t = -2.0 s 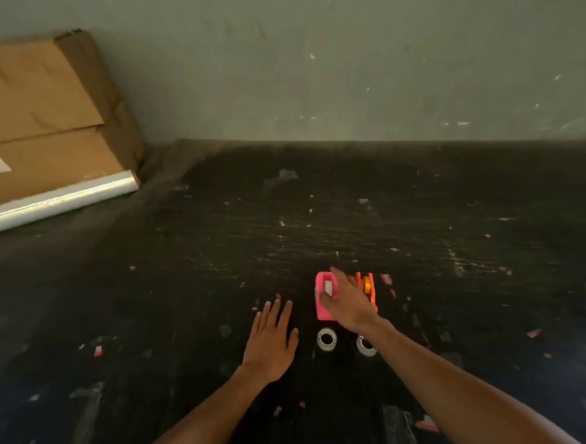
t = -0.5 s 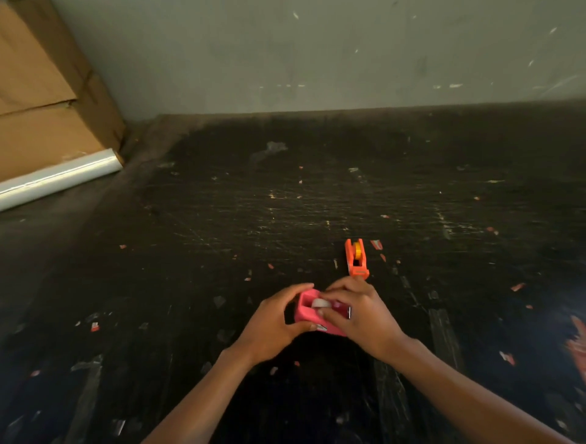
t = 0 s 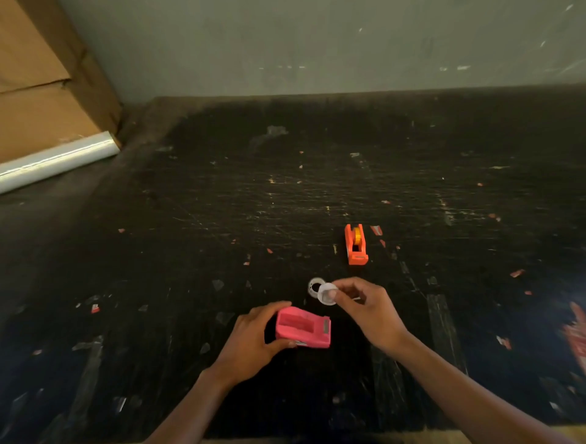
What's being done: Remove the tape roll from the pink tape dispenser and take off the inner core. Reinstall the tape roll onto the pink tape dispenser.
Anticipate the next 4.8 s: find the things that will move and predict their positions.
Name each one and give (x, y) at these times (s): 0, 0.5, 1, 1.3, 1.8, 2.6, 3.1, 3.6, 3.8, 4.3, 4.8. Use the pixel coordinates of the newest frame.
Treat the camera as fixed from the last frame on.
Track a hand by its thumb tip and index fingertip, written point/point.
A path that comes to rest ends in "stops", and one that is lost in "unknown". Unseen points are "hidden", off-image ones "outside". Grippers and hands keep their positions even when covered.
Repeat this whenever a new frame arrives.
white tape roll: (327, 294) (318, 295) (332, 294) (346, 327) (348, 335) stops
small gray plastic inner core: (326, 294) (317, 296) (323, 294) (309, 288) (311, 288) (324, 273) (328, 273) (334, 283) (328, 285) (307, 313) (298, 324)
clear tape roll: (356, 286) (356, 286) (356, 286) (356, 286) (358, 288) (335, 270) (335, 273) (340, 282) (332, 284) (309, 312) (297, 323)
left hand: (297, 340)/(292, 299) (318, 311)/(317, 284) (325, 303)/(326, 285) (310, 296)/(309, 278) (311, 296)/(312, 279) (322, 279)/(323, 264) (334, 278)/(331, 265) (323, 291)/(336, 276) (316, 294)/(329, 278) (295, 331)/(297, 302) (293, 331)/(296, 302)
right hand: (330, 293)/(326, 285) (323, 292)/(319, 292) (336, 295)/(330, 293) (346, 331)/(348, 330) (347, 285)/(359, 263) (338, 278)/(333, 259) (338, 276)/(332, 261) (333, 285)/(333, 269) (329, 288)/(327, 273) (313, 317)/(303, 303) (302, 330)/(292, 318)

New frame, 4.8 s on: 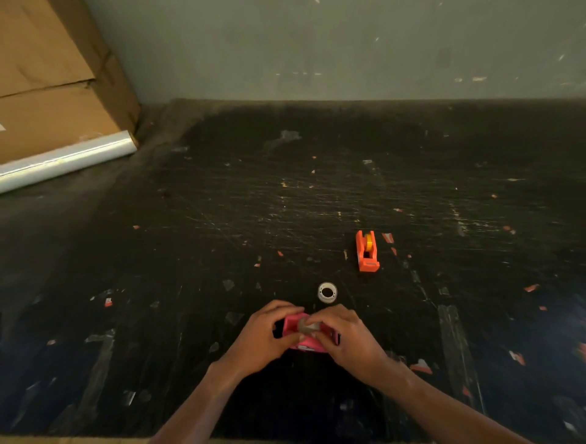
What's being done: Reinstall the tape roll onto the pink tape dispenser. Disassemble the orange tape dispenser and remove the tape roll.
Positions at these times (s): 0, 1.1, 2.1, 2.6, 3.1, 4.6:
pink tape dispenser: (307, 334) (306, 338) (311, 334) (311, 335) (311, 333) (335, 245)
clear tape roll: (309, 326) (307, 330) (306, 327) (306, 327) (305, 327) (335, 242)
left hand: (302, 335)/(306, 306) (297, 329)/(304, 305) (298, 329)/(303, 305) (301, 329)/(303, 305) (288, 315)/(296, 297) (272, 298)/(267, 274)
right hand: (312, 334)/(302, 321) (316, 323)/(299, 321) (348, 339)/(332, 326) (349, 342)/(334, 330) (335, 331)/(324, 305) (355, 247)/(378, 228)

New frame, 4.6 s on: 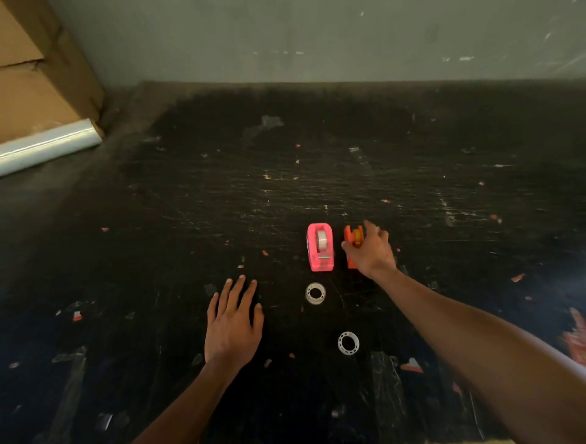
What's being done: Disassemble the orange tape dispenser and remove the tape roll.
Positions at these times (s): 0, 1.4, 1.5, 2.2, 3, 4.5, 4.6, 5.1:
orange tape dispenser body: (354, 247) (335, 297) (332, 297) (348, 293) (327, 316) (304, 313) (302, 300) (334, 299)
orange dispenser side cover: (348, 246) (324, 292) (321, 293) (270, 323) stops
yellow tape roll: (357, 236) (340, 282) (336, 281) (345, 278) (324, 300) (319, 310) (314, 291) (338, 286)
left hand: (258, 303)/(251, 277) (330, 288)/(325, 259) (327, 288)/(321, 258) (281, 324)/(279, 291) (313, 297)/(316, 282) (303, 319)/(294, 302) (300, 311)/(290, 302) (339, 324)/(323, 306)
right hand: (343, 244)/(366, 222) (344, 288)/(333, 254) (339, 291)/(328, 254) (350, 287)/(345, 255) (332, 311)/(321, 278) (352, 295)/(348, 276) (346, 293)/(346, 274) (335, 297)/(340, 264)

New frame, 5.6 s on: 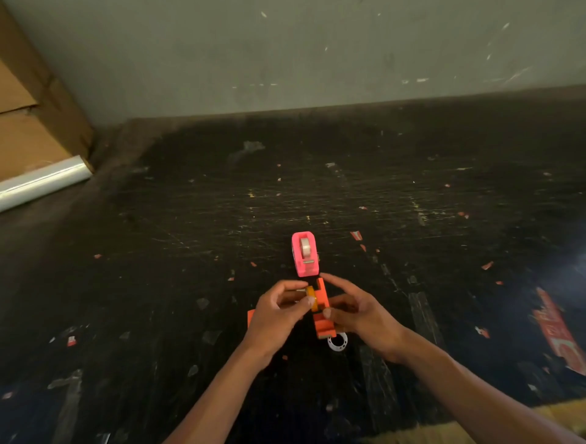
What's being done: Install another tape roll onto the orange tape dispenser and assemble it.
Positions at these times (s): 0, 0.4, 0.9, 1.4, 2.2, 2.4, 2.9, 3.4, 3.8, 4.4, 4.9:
clear tape roll: (303, 295) (303, 295) (305, 296) (307, 273) (325, 279) (329, 282) (326, 290) (330, 289) (327, 293) (319, 290) (317, 291)
orange tape dispenser body: (323, 309) (346, 291) (344, 291) (338, 298) (329, 296) (332, 298) (331, 303) (334, 303) (330, 306) (322, 304) (320, 307)
orange dispenser side cover: (251, 318) (251, 318) (251, 318) (251, 318) (251, 318) (251, 318) (251, 318) (251, 318) (260, 331) (305, 300) (305, 303)
yellow tape roll: (311, 298) (301, 341) stops
left hand: (312, 298)/(310, 283) (305, 346)/(312, 323) (313, 308)/(314, 272) (310, 269)/(305, 270) (327, 293)/(328, 268) (329, 288)/(328, 270) (323, 280)/(329, 277) (290, 303)/(285, 278) (264, 337)/(261, 297) (306, 308)/(301, 266) (308, 304)/(303, 269)
right hand: (325, 312)/(319, 275) (345, 292)/(347, 260) (345, 292)/(347, 260) (339, 299)/(341, 267) (330, 296)/(332, 266) (333, 299)/(332, 265) (333, 305)/(328, 268) (336, 306)/(333, 270) (332, 308)/(330, 272) (325, 306)/(321, 269) (324, 307)/(319, 270)

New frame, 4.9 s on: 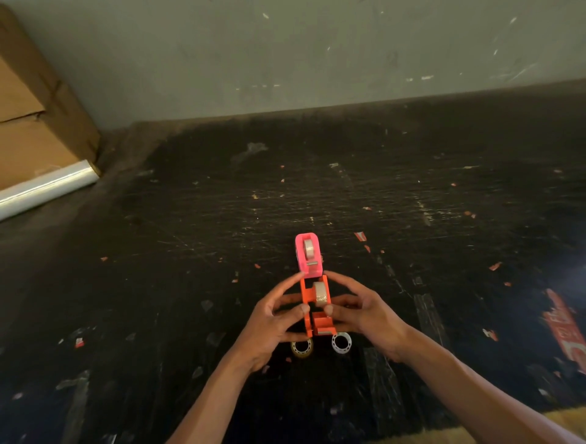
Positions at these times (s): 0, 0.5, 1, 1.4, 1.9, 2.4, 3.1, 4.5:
orange tape dispenser body: (323, 309) (320, 312) (317, 315) (314, 304) (327, 298) (329, 301) (325, 302) (332, 300)
orange dispenser side cover: (307, 307) (306, 311) (306, 313) (305, 302) (324, 304) (327, 307) (325, 308) (332, 307)
left hand: (311, 307)/(306, 271) (313, 309)/(308, 275) (312, 311)/(310, 278) (316, 300)/(305, 275) (312, 301)/(314, 268) (322, 305)/(320, 283) (324, 307)/(322, 287) (317, 305)/(318, 282)
right hand: (327, 309)/(322, 272) (325, 314)/(320, 279) (321, 317)/(316, 285) (318, 303)/(315, 274) (341, 310)/(326, 273) (331, 290)/(332, 288) (328, 291)/(334, 300) (361, 290)/(360, 284)

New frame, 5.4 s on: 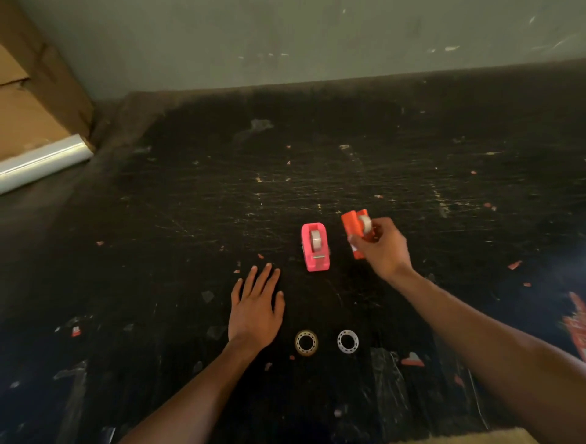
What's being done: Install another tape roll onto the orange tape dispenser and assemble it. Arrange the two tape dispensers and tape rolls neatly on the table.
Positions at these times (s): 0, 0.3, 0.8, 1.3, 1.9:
white tape roll: (348, 341) (348, 341) (348, 341) (347, 341) (278, 273)
yellow tape roll: (306, 342) (306, 342) (306, 342) (305, 339) (245, 267)
left hand: (280, 289)/(275, 265) (280, 290)/(275, 265) (275, 295)/(277, 279) (310, 349)/(313, 315) (251, 273)/(243, 251)
right hand: (352, 237)/(367, 221) (345, 237)/(368, 226) (357, 238)/(378, 228) (341, 358)/(326, 317) (276, 278)/(269, 255)

